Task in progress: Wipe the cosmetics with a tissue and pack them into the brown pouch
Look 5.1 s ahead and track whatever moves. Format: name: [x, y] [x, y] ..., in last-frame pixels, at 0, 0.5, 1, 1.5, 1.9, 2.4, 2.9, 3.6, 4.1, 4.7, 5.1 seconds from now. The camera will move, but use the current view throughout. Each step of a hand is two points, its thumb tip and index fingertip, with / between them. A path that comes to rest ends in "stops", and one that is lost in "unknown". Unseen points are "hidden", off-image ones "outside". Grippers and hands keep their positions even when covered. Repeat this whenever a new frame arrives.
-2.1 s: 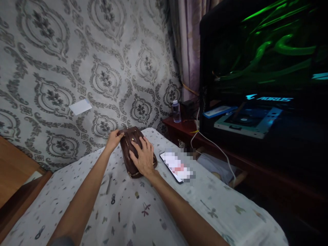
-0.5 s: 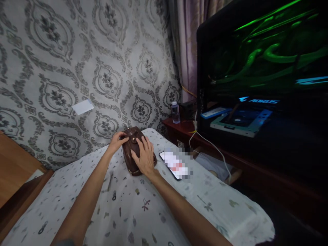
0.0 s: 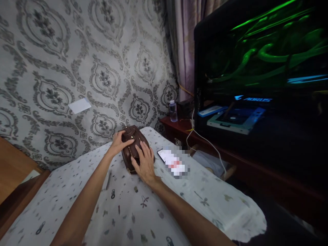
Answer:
left hand: [132, 140]/[126, 132] [134, 143]/[127, 132] [133, 138]/[128, 132] [136, 128]/[136, 127] [134, 128]/[134, 127] [134, 127]/[132, 129] [132, 130]/[131, 129] [122, 133]/[119, 137] [124, 134]/[121, 138] [136, 143]/[131, 132] [140, 149]/[131, 132]
right hand: [133, 157]/[135, 146] [135, 155]/[141, 142] [136, 154]/[138, 143] [135, 154]/[138, 143] [135, 154]/[138, 143] [134, 154]/[138, 143] [134, 154]/[138, 143] [135, 154]/[137, 143] [135, 154]/[138, 143] [146, 149]/[144, 139] [147, 147]/[143, 141]

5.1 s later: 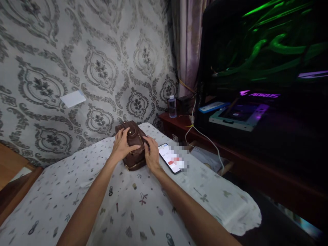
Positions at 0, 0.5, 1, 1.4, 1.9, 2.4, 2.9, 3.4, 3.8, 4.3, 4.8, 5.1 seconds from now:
left hand: [139, 146]/[130, 128] [138, 145]/[130, 129] [137, 145]/[131, 130] [138, 145]/[131, 130] [137, 146]/[131, 130] [126, 136]/[127, 132] [120, 130]/[121, 130] [122, 133]/[123, 133] [134, 129]/[135, 125] [135, 125]/[133, 128] [132, 132]/[131, 129] [123, 135]/[121, 138]
right hand: [146, 143]/[142, 137] [145, 144]/[142, 136] [146, 145]/[145, 132] [144, 141]/[145, 130] [137, 153]/[136, 145] [137, 153]/[135, 146] [137, 154]/[135, 146] [137, 153]/[135, 145] [138, 153]/[135, 145] [137, 153]/[136, 145] [137, 153]/[136, 146] [137, 153]/[134, 147]

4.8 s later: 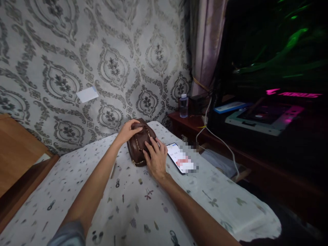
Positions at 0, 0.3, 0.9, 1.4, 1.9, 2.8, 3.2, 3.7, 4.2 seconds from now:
left hand: [141, 128]/[140, 126] [132, 131]/[130, 134] [133, 134]/[131, 138] [145, 130]/[146, 127] [146, 127]/[146, 127] [134, 134]/[133, 137] [133, 134]/[132, 136] [132, 142]/[133, 134] [134, 135]/[134, 136]
right hand: [145, 149]/[144, 143] [145, 150]/[142, 144] [144, 150]/[142, 144] [145, 149]/[147, 142] [145, 149]/[145, 143] [143, 152]/[138, 146] stops

